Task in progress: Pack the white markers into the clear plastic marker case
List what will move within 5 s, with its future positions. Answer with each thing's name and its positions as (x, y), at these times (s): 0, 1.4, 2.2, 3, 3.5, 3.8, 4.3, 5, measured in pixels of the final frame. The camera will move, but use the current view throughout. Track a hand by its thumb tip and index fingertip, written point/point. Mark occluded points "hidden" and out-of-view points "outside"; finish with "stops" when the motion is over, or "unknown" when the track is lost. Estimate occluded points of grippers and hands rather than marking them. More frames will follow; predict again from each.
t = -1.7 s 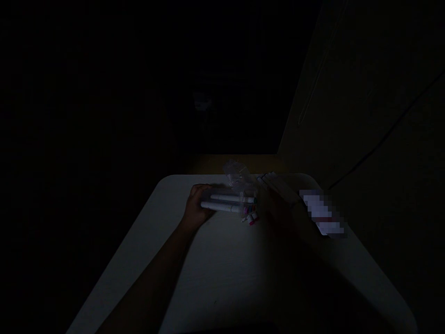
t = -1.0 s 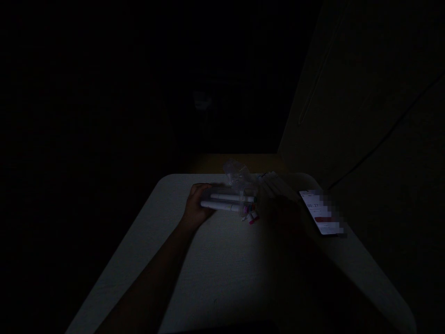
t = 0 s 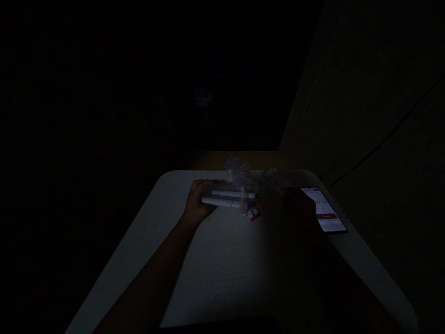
white marker: (278, 188) (272, 196) (244, 196) (240, 196) (235, 195) stops
right hand: (279, 192)/(283, 184) (302, 194)/(299, 189) (277, 202)/(276, 197) (268, 208)/(261, 194) (262, 215)/(257, 194) (259, 217)/(255, 195) (273, 200)/(273, 187) (272, 198)/(274, 189)

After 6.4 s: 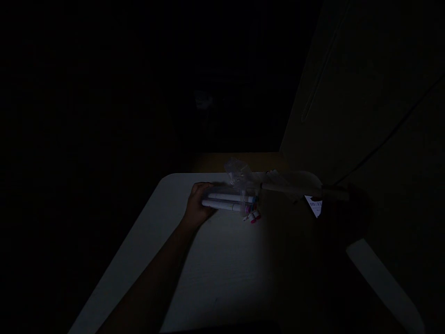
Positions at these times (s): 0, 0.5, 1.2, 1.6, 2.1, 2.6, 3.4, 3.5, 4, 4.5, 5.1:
white marker: (303, 191) (273, 202) (249, 201) (242, 202) (238, 202) (236, 202) (232, 200) (232, 200) hidden hidden hidden
right hand: (326, 191)/(340, 184) (294, 205)/(298, 194) (281, 207)/(275, 196) (274, 210)/(269, 200) (267, 216)/(262, 202) (262, 219)/(257, 201) (257, 223)/(254, 199) (258, 223)/(255, 199) (273, 208)/(270, 191) (282, 203)/(285, 192) (278, 205)/(284, 197)

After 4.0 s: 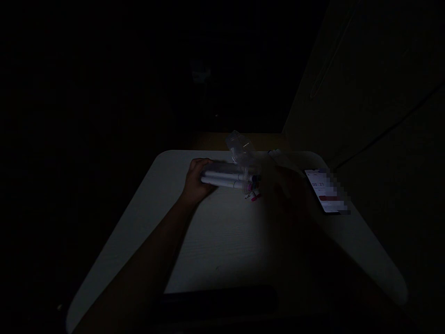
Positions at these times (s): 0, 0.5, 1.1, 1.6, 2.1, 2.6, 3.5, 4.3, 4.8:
white marker: (280, 163) (281, 164) (280, 164) (279, 165) (273, 171) (270, 177) (279, 178) (303, 177) (279, 178)
right hand: (274, 185)/(272, 168) (283, 182)/(286, 171) (279, 184)/(285, 176) (277, 183)/(281, 177) (279, 184)/(274, 172) (276, 187)/(278, 181) (292, 174)/(301, 160) (336, 180)/(364, 161) (308, 185)/(326, 168)

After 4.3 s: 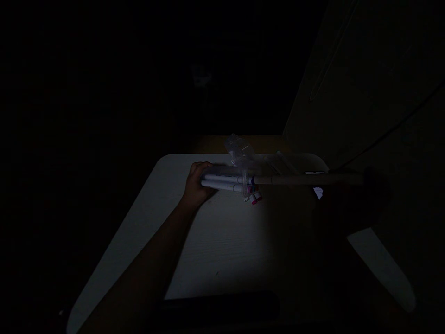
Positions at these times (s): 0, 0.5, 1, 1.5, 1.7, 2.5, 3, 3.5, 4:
white marker: (306, 180) (282, 182) (255, 182) (245, 182) (244, 182) (236, 180) (232, 180) (228, 179) (227, 179)
right hand: (340, 183)/(368, 163) (311, 188)/(329, 171) (293, 191)/(295, 175) (281, 191)/(278, 180) (282, 191)/(277, 180) (278, 191)/(270, 181) (271, 195)/(261, 183) (267, 199)/(255, 181) (272, 190)/(266, 176)

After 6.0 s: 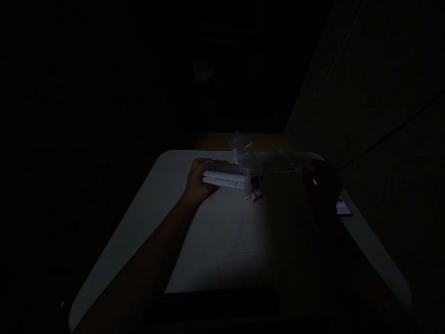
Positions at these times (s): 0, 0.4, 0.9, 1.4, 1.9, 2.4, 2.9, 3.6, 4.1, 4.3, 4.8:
white marker: (285, 168) (296, 168) (313, 169) (305, 171) (295, 175) (285, 174) (269, 173) (257, 171) (238, 170) stops
right hand: (306, 169)/(310, 161) (317, 168)/(325, 157) (358, 172)/(353, 170) (338, 168)/(347, 169) (329, 175)/(327, 169) (314, 174)/(313, 165) (292, 177)/(295, 167) (287, 181)/(283, 169) (280, 187)/(274, 173) (280, 187)/(273, 174) (260, 194)/(256, 181)

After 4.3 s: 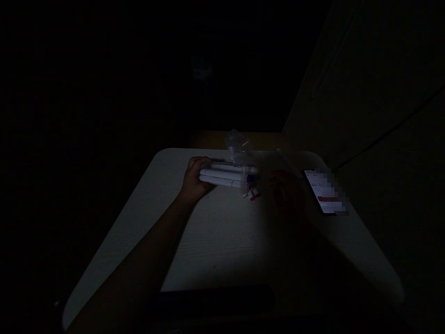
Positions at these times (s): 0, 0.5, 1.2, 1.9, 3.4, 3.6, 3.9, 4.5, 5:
white marker: hidden hidden (251, 190) (257, 186) (275, 166) (285, 167) (304, 169) (278, 170) (255, 167)
right hand: (276, 186)/(269, 173) (256, 193)/(253, 179) (246, 206)/(243, 195) (259, 194)/(254, 189) (294, 174)/(291, 168) unknown

